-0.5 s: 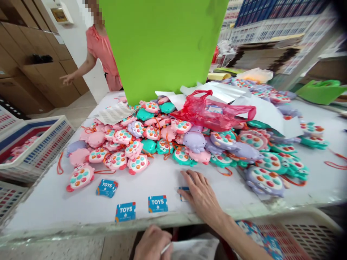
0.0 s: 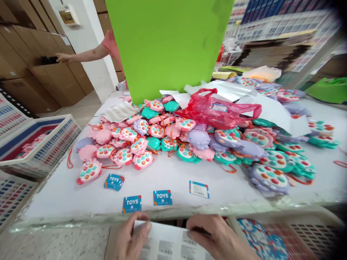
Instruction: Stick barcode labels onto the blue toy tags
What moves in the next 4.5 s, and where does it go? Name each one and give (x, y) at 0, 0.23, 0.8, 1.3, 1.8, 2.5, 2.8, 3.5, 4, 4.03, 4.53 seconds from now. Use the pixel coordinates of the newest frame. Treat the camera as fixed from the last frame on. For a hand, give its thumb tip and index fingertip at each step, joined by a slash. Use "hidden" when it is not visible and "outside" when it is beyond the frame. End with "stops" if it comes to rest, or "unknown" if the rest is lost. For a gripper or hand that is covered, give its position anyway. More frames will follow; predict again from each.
sheet of barcode labels: (169, 243) (173, 247) (163, 252) (164, 254) (162, 248) (169, 245) (169, 245) (169, 244) (170, 242) (170, 242) (170, 236)
left hand: (141, 220)/(142, 212) (158, 233)/(166, 231) (153, 235)/(160, 240) (152, 232)/(156, 239) (146, 230)/(152, 237) (155, 235)/(162, 242) (155, 232)/(162, 242) (155, 231)/(162, 239) (158, 228)/(162, 235) (158, 228)/(162, 235) (157, 223)/(162, 235)
right hand: (191, 232)/(189, 241) (185, 234)/(183, 246) (173, 246)/(165, 244) (177, 249)/(170, 241) (178, 238)/(175, 240) (166, 191)/(166, 200) (166, 191)/(166, 199) (167, 192)/(166, 199) (167, 192)/(165, 199) (167, 192)/(165, 199) (161, 192)/(157, 177)

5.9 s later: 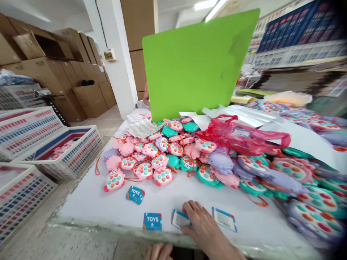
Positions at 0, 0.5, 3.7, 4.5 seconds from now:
blue toy tag: (181, 220) (220, 215) (219, 212) (219, 212)
white barcode label: (181, 220) (219, 214) stops
white barcode label: hidden hidden (163, 217) (153, 221)
right hand: (192, 223)/(183, 216) (211, 219)/(204, 208) (170, 208)/(171, 216) (159, 214)/(157, 222)

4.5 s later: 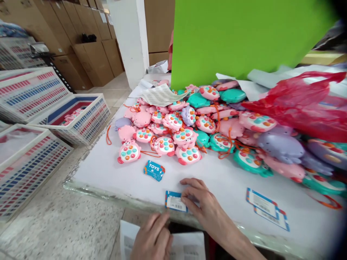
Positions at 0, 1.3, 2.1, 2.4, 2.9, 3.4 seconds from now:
sheet of barcode labels: (175, 246) (174, 246) (172, 239) (171, 240) (171, 241) (183, 237)
left hand: (166, 233)/(170, 237) (166, 230)/(172, 231) (165, 224)/(170, 227) (166, 226)/(171, 228) (164, 226)/(168, 231) (168, 223)/(170, 229)
right hand: (184, 196)/(182, 205) (184, 196)/(181, 204) (174, 192)/(172, 174) (179, 192)/(177, 173) (181, 203)/(176, 196) (190, 203)/(188, 193)

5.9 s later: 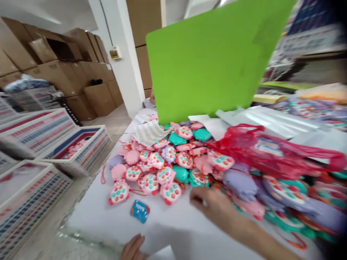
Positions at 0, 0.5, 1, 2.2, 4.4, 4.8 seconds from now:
blue toy tag: (140, 211) (138, 214) (170, 220) (176, 222) (228, 251) (228, 251)
blue toy tag: hidden (134, 216) (152, 223) (153, 220) (155, 225) (155, 225)
right hand: (196, 195)/(193, 199) (144, 221)/(141, 207) (178, 228)/(172, 219) (184, 233)/(178, 218) outside outside

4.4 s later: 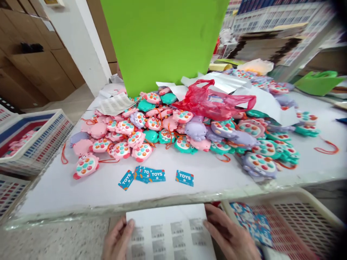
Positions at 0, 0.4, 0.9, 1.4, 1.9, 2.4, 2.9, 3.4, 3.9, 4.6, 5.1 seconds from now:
sheet of barcode labels: (168, 235) (170, 241) (171, 251) outside (186, 258) (187, 257) (183, 259) (184, 258) (176, 259) outside outside
left hand: (135, 219)/(134, 217) (130, 235)/(127, 220) unknown
right hand: (207, 224)/(202, 209) (210, 229)/(204, 216) unknown

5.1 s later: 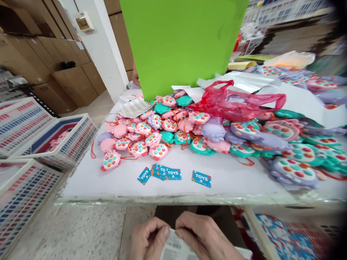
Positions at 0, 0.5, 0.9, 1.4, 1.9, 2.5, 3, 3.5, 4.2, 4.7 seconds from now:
blue toy tag: (202, 178) (200, 178) (203, 174) (203, 174) (203, 174) (211, 175) (209, 182) (212, 185) stops
blue toy tag: (173, 174) (173, 174) (174, 173) (187, 176) (188, 177) (190, 181) stops
blue toy tag: (163, 171) (163, 171) (163, 171) (161, 173) (173, 178) (174, 178) (175, 177) (174, 179) (170, 180) (173, 182)
blue toy tag: (156, 171) (156, 171) (156, 171) (154, 173) (156, 174) (155, 174) (155, 174) (155, 174) (155, 174) (150, 176)
sheet of barcode labels: (176, 247) (186, 227) (172, 208) (164, 206) (169, 206) (189, 209) (193, 209) (189, 223) (162, 209) (177, 217)
right hand: (179, 230)/(178, 243) (207, 199)/(197, 188) (182, 192)/(172, 178) (171, 195)/(163, 178) (196, 202)/(184, 182) (204, 205)/(191, 184) (216, 205)/(204, 189) (204, 204)/(201, 211) (175, 201)/(166, 182) (195, 201)/(187, 179)

